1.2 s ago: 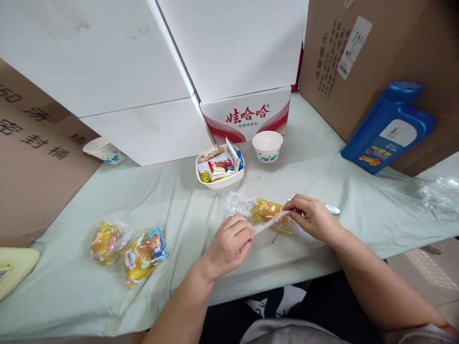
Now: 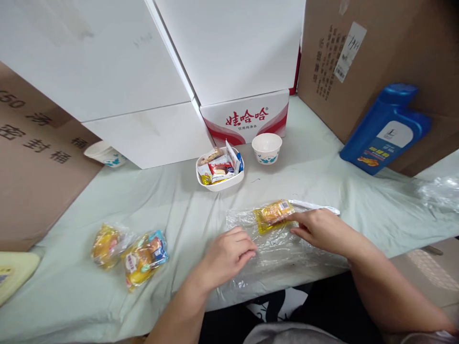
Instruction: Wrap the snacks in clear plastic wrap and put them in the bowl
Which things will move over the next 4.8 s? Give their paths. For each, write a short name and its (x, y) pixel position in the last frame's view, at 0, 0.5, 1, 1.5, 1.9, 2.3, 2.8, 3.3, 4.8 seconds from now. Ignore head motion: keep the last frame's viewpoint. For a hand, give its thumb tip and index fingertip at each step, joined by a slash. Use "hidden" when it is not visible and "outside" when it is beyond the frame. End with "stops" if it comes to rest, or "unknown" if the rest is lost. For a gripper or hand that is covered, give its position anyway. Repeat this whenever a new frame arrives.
yellow snack packet: (275, 214) (268, 223) (230, 194) (216, 157) stops
clear plastic wrap sheet: (269, 248) (270, 242) (270, 242) (270, 242) (263, 247) (264, 236) (255, 236) (252, 230) (247, 228)
left hand: (253, 252)/(256, 255) (255, 244)/(251, 214) (220, 201)/(221, 189) (236, 195)/(238, 191) (234, 223)/(235, 206) (229, 287)/(237, 282) (207, 259)/(209, 259) (215, 223)/(210, 220) (212, 215)/(214, 212)
right hand: (293, 228)/(286, 221) (271, 235)/(265, 207) (269, 239)/(265, 207) (269, 248)/(261, 217) (274, 234)/(269, 209) (302, 274)/(283, 246) (299, 262)/(280, 256) (285, 209)/(282, 206) (286, 210)/(277, 199)

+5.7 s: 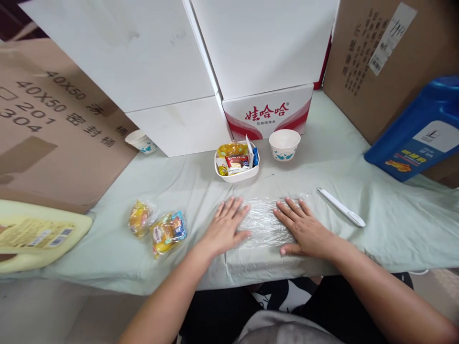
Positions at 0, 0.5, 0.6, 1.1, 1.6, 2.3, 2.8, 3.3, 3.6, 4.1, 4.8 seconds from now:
clear plastic wrap sheet: (263, 222) (262, 222) (261, 222) (261, 221) (261, 215) (293, 245) (287, 233) (280, 225) (274, 223) stops
left hand: (250, 232)/(250, 207) (221, 247)/(231, 246) (217, 244)/(226, 245) (215, 222)/(216, 217) (218, 212)/(217, 201) (287, 257)/(283, 224) (293, 283)/(299, 248) (277, 270)/(290, 239) (267, 259)/(278, 235) (262, 262)/(273, 244) (262, 223)/(274, 226)
right hand: (278, 253)/(273, 211) (299, 257)/(292, 246) (301, 248)/(298, 246) (309, 220)/(305, 222) (299, 207)/(302, 203) (313, 253)/(300, 249) (290, 207)/(279, 200) (286, 213)/(279, 198) (285, 216)/(277, 200) (282, 220)/(274, 206) (288, 223)/(287, 220)

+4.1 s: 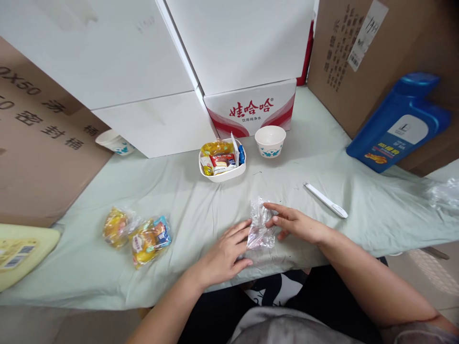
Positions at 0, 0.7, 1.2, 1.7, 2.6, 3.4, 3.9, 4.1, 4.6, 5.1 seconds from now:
clear plastic wrap sheet: (261, 226) (263, 224) (264, 223) (264, 224) (265, 233) (269, 219) (262, 220) (266, 154) hidden hidden
blue and yellow snack packets: (151, 240) (151, 240) (151, 240) (151, 240) (151, 240) (151, 240) (151, 240) (151, 240) (151, 240) (159, 226)
clear plastic wrap sheet: (149, 243) (149, 243) (149, 243) (149, 243) (149, 243) (149, 243) (149, 243) (149, 243) (149, 243) (159, 230)
left hand: (252, 262)/(262, 242) (250, 222)/(262, 224) (258, 228)/(266, 219) (256, 226)/(261, 225) (251, 231)/(266, 233) (258, 233)/(266, 232) (249, 225)/(253, 225) (250, 226)/(254, 225) (252, 227)/(254, 224) (178, 224)/(164, 217)
right hand: (269, 218)/(262, 204) (276, 220)/(275, 217) (282, 244)/(275, 236) (268, 247)/(267, 249) (274, 254)/(271, 254) (277, 209)/(276, 205) (270, 224)/(266, 226) (273, 159)/(267, 160) (257, 126)/(262, 132) (323, 211)/(318, 197)

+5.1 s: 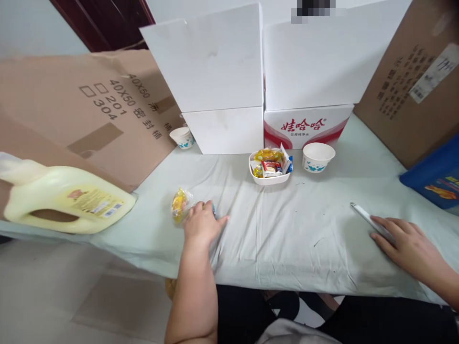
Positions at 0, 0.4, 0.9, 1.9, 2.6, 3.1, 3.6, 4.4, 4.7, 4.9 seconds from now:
white utility knife: (373, 223) (329, 209) (311, 208) (319, 206) (352, 210) stops
blue and yellow snack packets: (212, 211) (218, 212) (299, 227) (293, 209) (308, 214) (318, 212) (312, 220) (310, 209) (273, 160) (267, 162)
clear plastic wrap sheet: (213, 214) (219, 216) (305, 233) (300, 208) (309, 209) (320, 217) (314, 234) (311, 228) stops
left hand: (227, 214)/(216, 205) (221, 215)/(216, 200) (302, 223)/(304, 213) (285, 212)/(291, 201) (281, 202)/(283, 201) (286, 216)/(289, 218) (279, 234)/(282, 198) (288, 260)/(286, 210) (289, 258)/(288, 214) (289, 258)/(287, 213)
right hand: (373, 234)/(366, 219) (343, 217)/(330, 208) (320, 215)/(309, 202) (327, 210)/(319, 203) (330, 211)/(323, 213) (334, 236)/(322, 237) (335, 221)/(355, 196) (315, 223)/(311, 205) (276, 171)/(279, 156) (268, 168)/(264, 157)

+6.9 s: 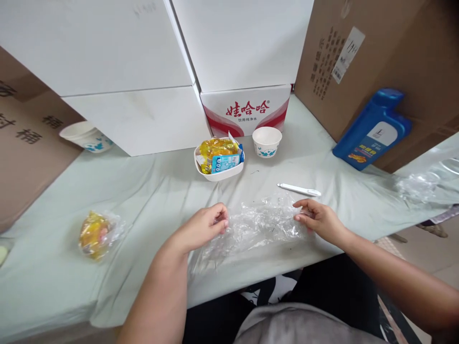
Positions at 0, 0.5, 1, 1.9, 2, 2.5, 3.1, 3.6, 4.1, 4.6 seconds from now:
clear plastic wrap sheet: (258, 226) (249, 226) (240, 225) (251, 222) (248, 223) (262, 224) (256, 215) (250, 215) (267, 229) (257, 220)
left hand: (227, 223)/(225, 223) (221, 225)/(222, 220) (204, 213)/(203, 208) (246, 243)/(246, 205) (236, 235)/(234, 200) (223, 253)/(225, 253) (217, 213)/(219, 213) (237, 220)/(240, 213) (241, 221)/(242, 212) (249, 248)/(266, 248)
right hand: (294, 215)/(294, 209) (288, 199)/(283, 199) (275, 201)/(274, 198) (270, 250)/(258, 215) (275, 252)/(262, 215) (303, 242)/(297, 241) (295, 203)/(294, 205) (270, 251)/(258, 216) (313, 253)/(296, 245) (274, 222)/(268, 220)

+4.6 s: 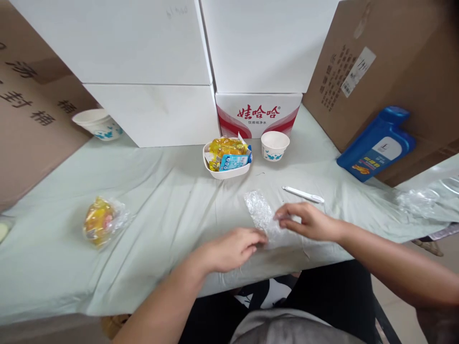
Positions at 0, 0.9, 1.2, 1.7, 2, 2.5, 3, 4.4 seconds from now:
clear plastic wrap sheet: (267, 218) (264, 216) (263, 221) (262, 219) (258, 218) (263, 214) (271, 141) hidden
wrapped yellow and pink snack bundle: (102, 221) (102, 221) (102, 221) (102, 221) (102, 221) (102, 221) (102, 221) (142, 192)
left hand: (253, 247)/(269, 249) (248, 216)/(255, 217) (254, 219)/(260, 214) (256, 226)/(264, 207) (250, 223)/(260, 197) (253, 220)/(255, 215) (248, 214)/(252, 208) (151, 194)/(138, 181)
right hand: (280, 223)/(274, 220) (256, 197)/(255, 187) (274, 262)/(262, 240) (272, 228)/(264, 229) (260, 207)/(259, 205) (272, 202)/(267, 196) (277, 146)/(271, 146) (296, 194)/(294, 190)

